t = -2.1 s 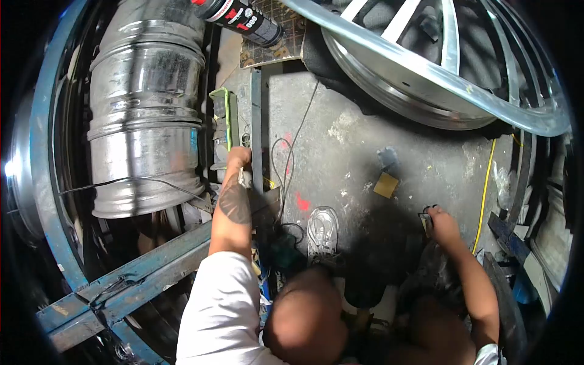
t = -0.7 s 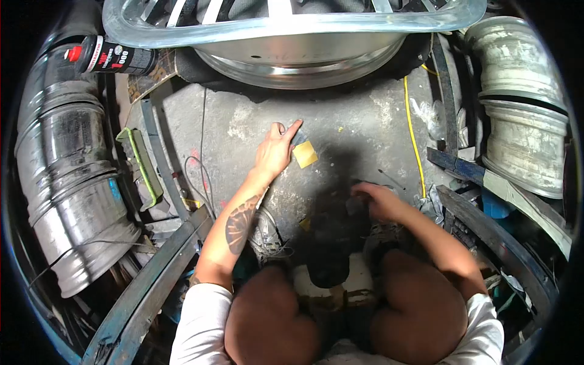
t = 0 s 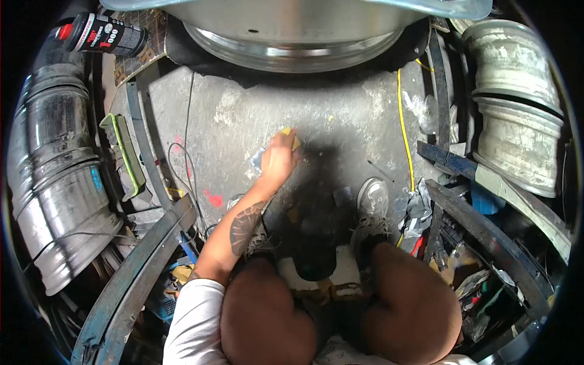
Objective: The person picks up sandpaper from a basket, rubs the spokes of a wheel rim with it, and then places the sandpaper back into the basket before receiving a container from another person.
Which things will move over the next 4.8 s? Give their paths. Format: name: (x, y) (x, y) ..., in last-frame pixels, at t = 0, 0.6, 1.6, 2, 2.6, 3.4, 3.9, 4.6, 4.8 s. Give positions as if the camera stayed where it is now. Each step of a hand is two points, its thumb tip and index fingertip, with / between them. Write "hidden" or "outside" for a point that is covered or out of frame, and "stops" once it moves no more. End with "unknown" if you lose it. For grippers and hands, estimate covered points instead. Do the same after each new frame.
grey sandpaper square with yellow back: (290, 137) hidden hidden (178, 67) (177, 97) hidden hidden hidden hidden
silver multi-spoke wheel rim: (294, 26) (294, 26) (294, 26) (289, 58) (293, 27) (316, 131) (318, 123) stops
low stand with dark grid-patterned top: (144, 47) (144, 47) (144, 47) (137, 63) (132, 86) (135, 162) (146, 154) stops
left hand: (296, 148)/(290, 131) (282, 153)/(286, 148) unknown
right hand: (420, 240)/(418, 237) (418, 199)/(420, 200) unknown

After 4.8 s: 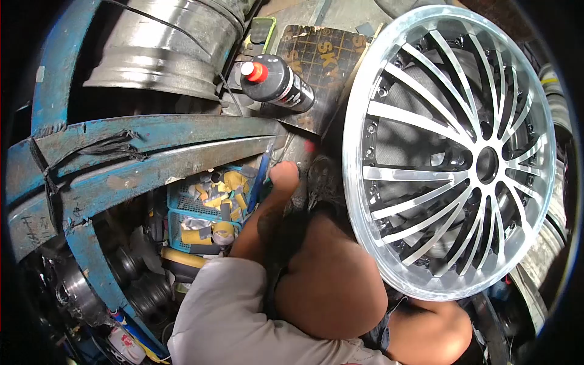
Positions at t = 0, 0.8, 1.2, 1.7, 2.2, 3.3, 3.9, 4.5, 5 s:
grey sandpaper square with worn white edges and yellow back: hidden hidden hidden hidden outside (318, 355) (321, 342) (324, 332) (350, 334)
grey sandpaper square with yellow back: hidden hidden (298, 179) (263, 177) (266, 356) (299, 351) (236, 265) (235, 283) (234, 297)
left hand: (289, 173)/(287, 168) (289, 175)/(287, 172) (294, 185)/(298, 173) (272, 182)/(286, 180) outside/(281, 339) (296, 352)/(293, 353) (231, 275)/(228, 269) (266, 278)/(275, 267) (221, 294)/(234, 270)
right hand: (433, 125)/(444, 103) (420, 313)/(436, 301) (423, 315)/(432, 306) (428, 337)/(432, 331) outside (319, 357)/(322, 361) (305, 332)/(345, 312) (315, 335)/(329, 319) (346, 335)/(361, 328)

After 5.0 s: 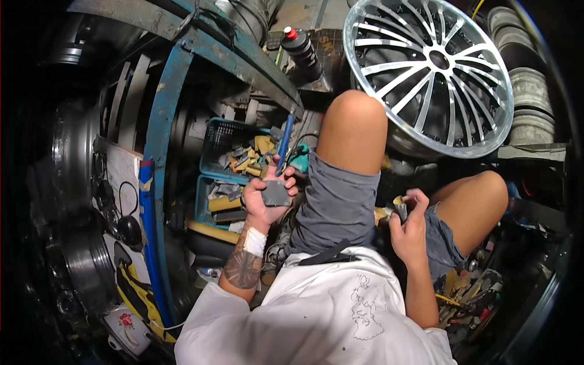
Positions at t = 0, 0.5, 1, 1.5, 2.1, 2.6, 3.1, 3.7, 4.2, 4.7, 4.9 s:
grey sandpaper square with worn white edges and yellow back: (400, 209) (387, 214) (375, 200) (354, 188) (335, 204) (332, 198) (338, 198) stops
grey sandpaper square with yellow back: (276, 193) (267, 183) (260, 174) (295, 175) hidden hidden hidden hidden hidden hidden hidden
left hand: (263, 185)/(278, 158) (306, 183)/(308, 170) (246, 156)/(271, 137) (288, 173)/(300, 121) (257, 166)/(257, 161) (248, 144)/(246, 145) (254, 139)/(249, 140) (238, 154)/(238, 154) (253, 163)/(246, 150) (267, 150)/(262, 145) (273, 151)/(264, 146)
right hand: (396, 215)/(407, 194) (380, 217)/(388, 212) (374, 204)/(372, 187) (353, 198)/(353, 167) (331, 214)/(329, 209) (329, 209)/(325, 204) (337, 209)/(329, 203) stops

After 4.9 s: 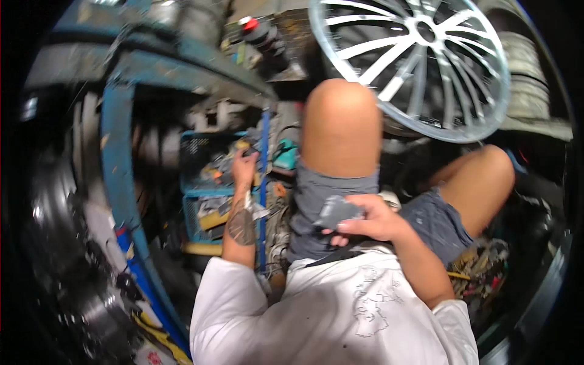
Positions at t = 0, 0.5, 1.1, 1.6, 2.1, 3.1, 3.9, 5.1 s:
grey sandpaper square with worn white edges and yellow back: (338, 213) (472, 135) (444, 24) (410, 28) (384, 59) (370, 71) (370, 77) (371, 77)
left hand: (254, 154)/(244, 150) (245, 92)/(252, 85) (427, 18)/(423, 10) (399, 19)/(397, 21) (328, 1)/outside outside outside outside
right hand: (340, 228)/(328, 220) (457, 151)/(470, 156) (446, 20)/(440, 20) (418, 25)/(397, 23) (400, 72)/(403, 64) (390, 87)/(374, 73) (391, 91)/(376, 81) (389, 90)/(368, 78)

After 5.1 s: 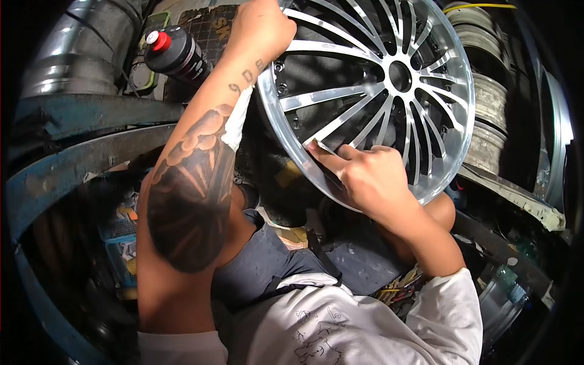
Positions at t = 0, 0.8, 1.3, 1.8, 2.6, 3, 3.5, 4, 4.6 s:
grey sandpaper square with worn white edges and yellow back: (318, 146) (325, 151) (321, 138) (322, 139) (325, 144) (324, 149) (323, 148) (324, 140) (338, 151)
silver multi-spoke wheel rim: (370, 91) (368, 93) (369, 96) (367, 98) stops
right hand: (339, 168)/(315, 146) (344, 175)/(322, 151) (343, 170)/(320, 146) (346, 171)/(321, 148) (345, 164)/(330, 151) (341, 167)/(327, 154) (336, 166)/(319, 147) (344, 167)/(325, 150) (354, 173)/(335, 154)

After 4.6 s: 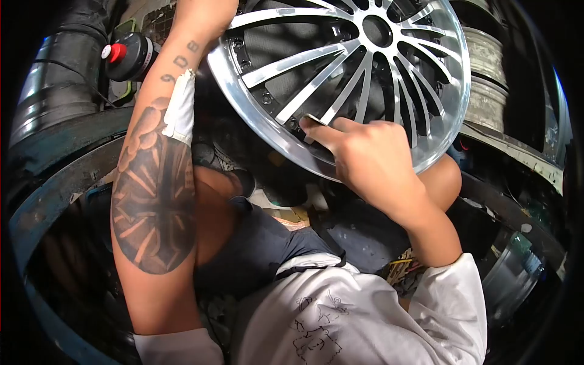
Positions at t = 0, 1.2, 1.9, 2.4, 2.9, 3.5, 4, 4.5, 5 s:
grey sandpaper square with worn white edges and yellow back: (312, 120) (295, 109) (292, 108) (287, 113) (298, 118) (290, 100) (295, 106) (282, 112) (298, 112)
right hand: (335, 143)/(310, 124) (317, 134)/(308, 118) (326, 131)/(288, 110) (318, 134)/(289, 114) (322, 136)/(294, 117) (327, 134)/(288, 110) (327, 133)/(293, 112) (315, 136)/(286, 117) (319, 134)/(298, 111)

